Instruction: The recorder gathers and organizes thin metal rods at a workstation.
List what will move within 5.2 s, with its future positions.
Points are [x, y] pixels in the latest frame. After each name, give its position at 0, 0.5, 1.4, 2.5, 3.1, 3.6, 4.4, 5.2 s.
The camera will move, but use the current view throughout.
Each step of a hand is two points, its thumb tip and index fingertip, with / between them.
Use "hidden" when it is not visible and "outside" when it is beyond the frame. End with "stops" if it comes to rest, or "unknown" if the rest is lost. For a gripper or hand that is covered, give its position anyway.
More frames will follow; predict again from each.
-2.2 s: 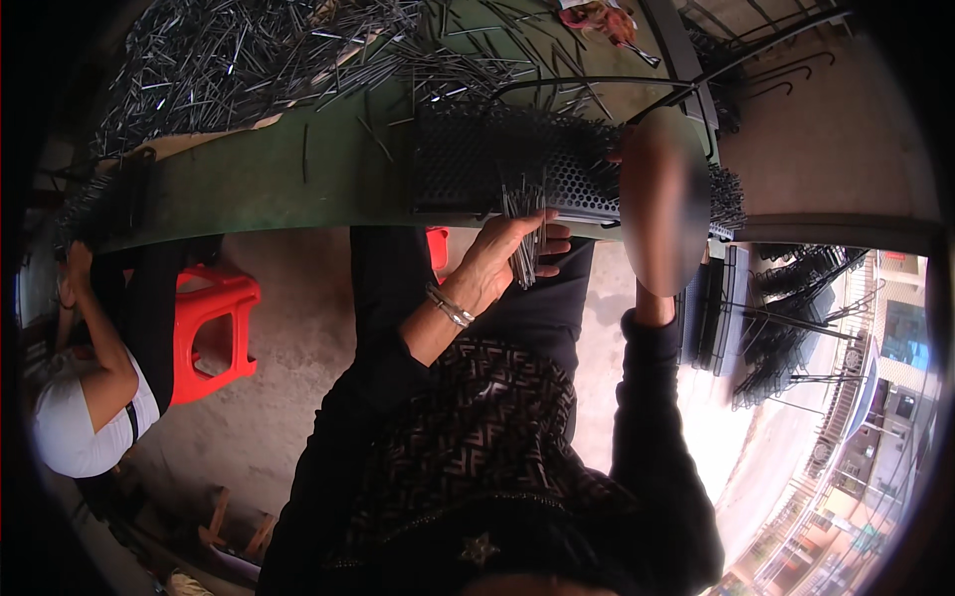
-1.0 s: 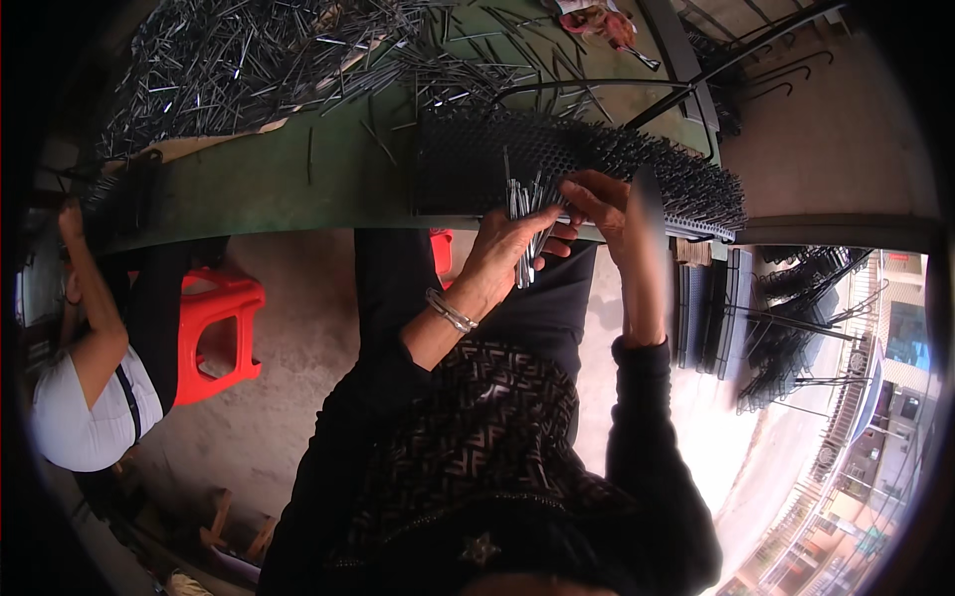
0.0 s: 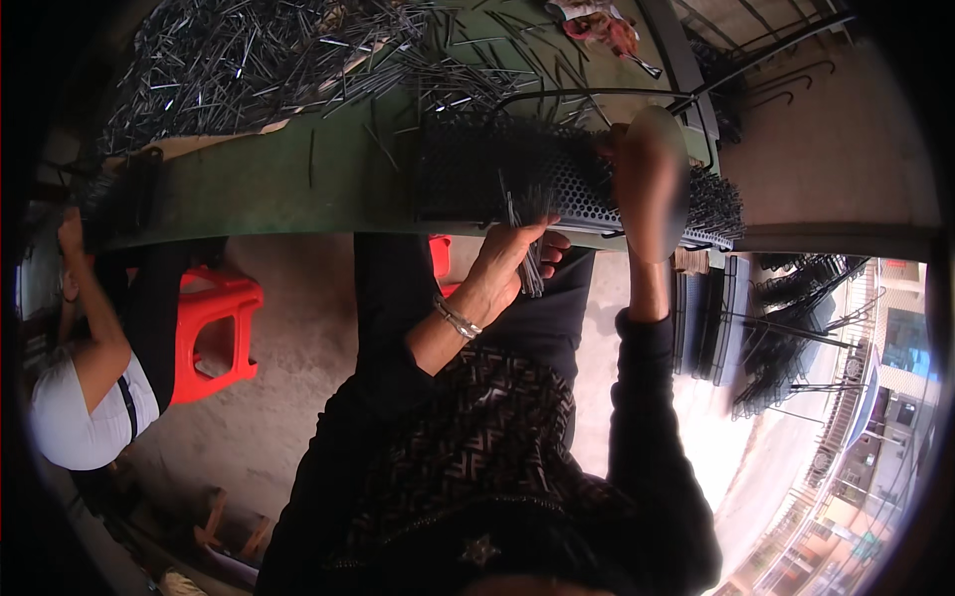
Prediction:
bundle of thin metal rods: [528, 228] [526, 224] [517, 222] [510, 207] [373, 144] [480, 151] [509, 196] [513, 208]
left hand: [545, 217]/[557, 220] [551, 211]/[559, 215] [535, 198]/[548, 208] [531, 186]/[541, 207] [380, 141]/[381, 143] [499, 149]/[502, 172] [541, 200]/[546, 215] [534, 207]/[544, 214]
right hand: [620, 134]/[617, 131] [600, 138]/[605, 130] [619, 139]/[613, 138] [615, 124]/[613, 120] [593, 124]/[593, 122] [551, 140]/[538, 142] [576, 178]/[571, 181] [600, 119]/[599, 121]

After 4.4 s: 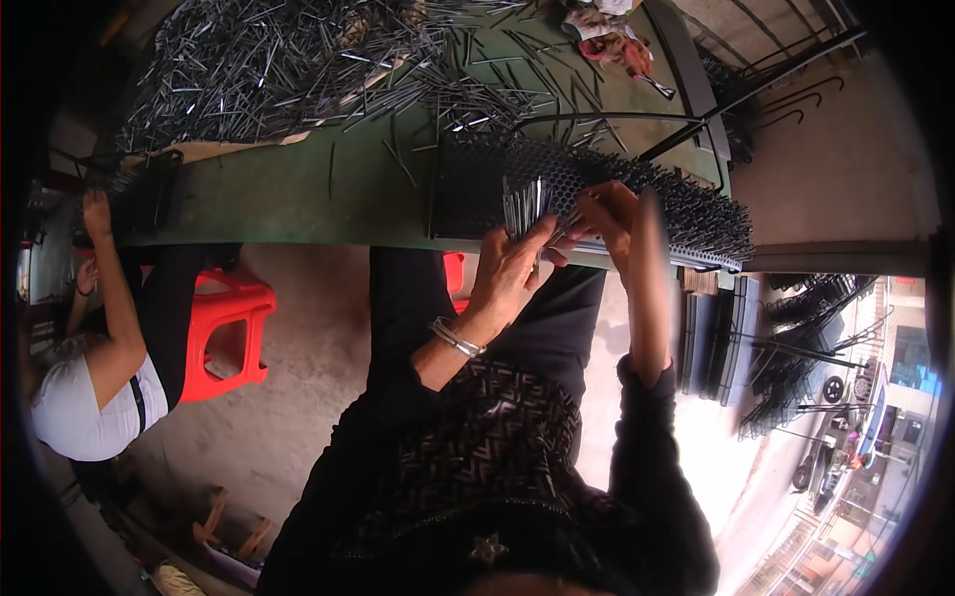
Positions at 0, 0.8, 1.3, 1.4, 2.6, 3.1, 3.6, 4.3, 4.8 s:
bundle of thin metal rods: [524, 216] [527, 227] [523, 225] [526, 225] [540, 233] [538, 228] [544, 242] [546, 242] [534, 240]
left hand: [555, 220]/[559, 235] [548, 227]/[557, 234] [551, 224]/[552, 230] [553, 224]/[554, 230] [559, 232]/[568, 237] [565, 229]/[571, 232] [569, 249]/[573, 253] [564, 252]/[569, 259] [561, 243]/[568, 249]
right hand: [589, 199]/[584, 202] [613, 141]/[612, 142] [585, 159]/[592, 147] [566, 190]/[563, 186] [618, 161]/[615, 155] [581, 200]/[576, 205] [600, 214]/[588, 211] [601, 219]/[590, 219] [651, 179]/[648, 175]

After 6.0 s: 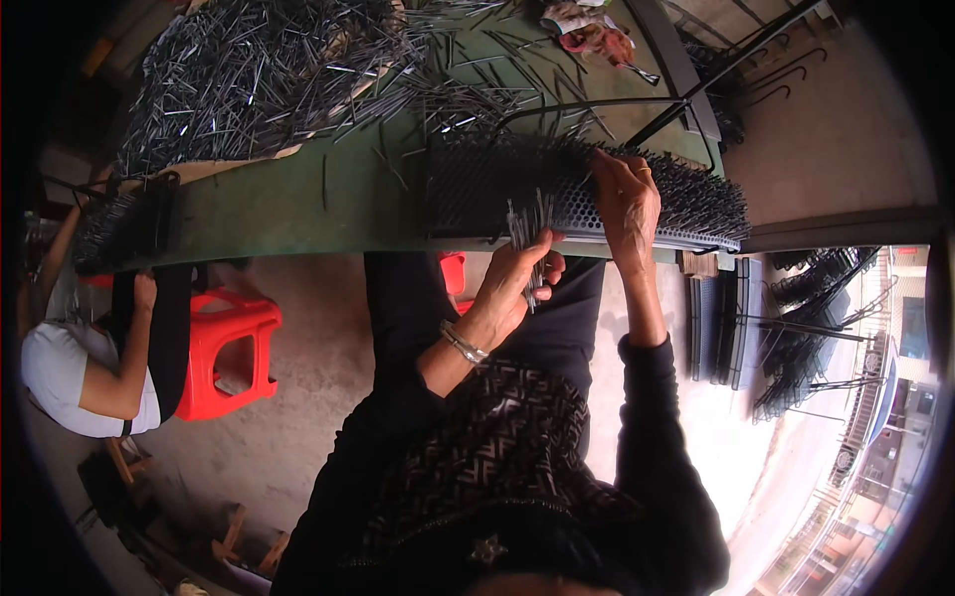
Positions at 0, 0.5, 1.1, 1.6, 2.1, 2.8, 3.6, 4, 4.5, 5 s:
bundle of thin metal rods: [531, 235] [530, 236] [528, 245] [525, 241] [530, 244] [529, 250] [538, 244] [546, 258] [529, 248] [530, 244]
left hand: [546, 229]/[557, 241] [552, 230]/[564, 239] [542, 237]/[555, 244] [546, 238]/[557, 243] [557, 242]/[568, 251] [542, 231]/[555, 243] [555, 241]/[567, 247] [570, 258]/[580, 269] [545, 237]/[559, 242] [547, 238]/[560, 243]
right hand: [599, 165]/[602, 151] [598, 198]/[592, 200] [631, 174]/[632, 173] [619, 173]/[619, 167] [595, 194]/[598, 183] [656, 200]/[650, 196] [617, 193]/[620, 181] [593, 230]/[587, 235] [661, 213]/[660, 209] [628, 201]/[627, 194]

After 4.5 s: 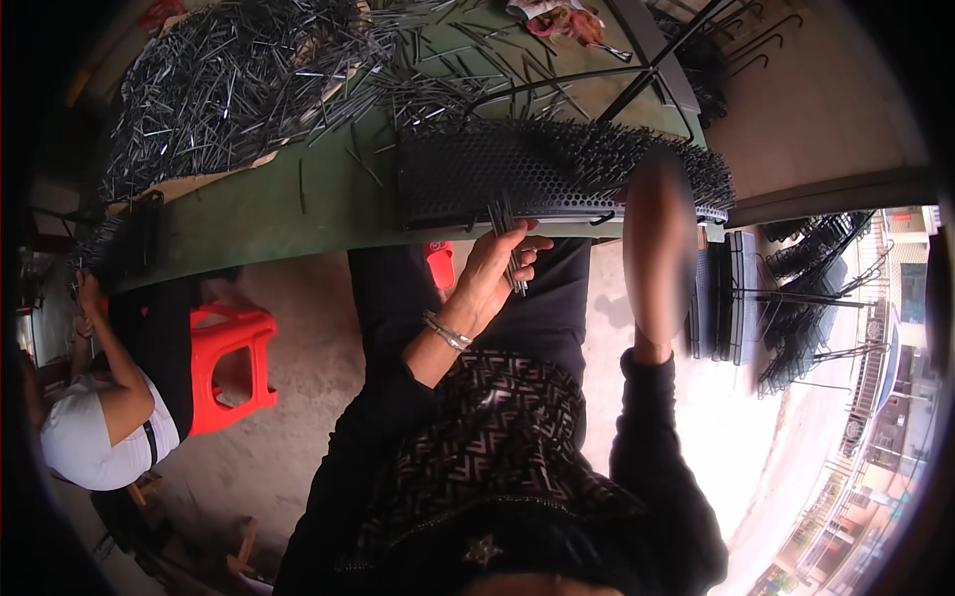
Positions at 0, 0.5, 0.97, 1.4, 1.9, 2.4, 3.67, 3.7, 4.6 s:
bundle of thin metal rods: [507, 232] [507, 227] [518, 230] [488, 215] [491, 208] [489, 197] [496, 207] stops
left hand: [523, 220]/[538, 224] [524, 220]/[538, 225] [545, 227]/[560, 235] [509, 203]/[525, 219] [501, 197]/[524, 212] [504, 186]/[528, 199] [509, 198]/[535, 212] [509, 197]/[534, 212] [524, 203]/[543, 216]
right hand: [638, 185]/[637, 181] [604, 176]/[602, 169] [555, 197]/[552, 198] [583, 136]/[577, 136] [567, 108]/[569, 111] [540, 120]/[545, 107] [572, 113]/[570, 114] [572, 114]/[570, 114] [536, 179]/[531, 181]

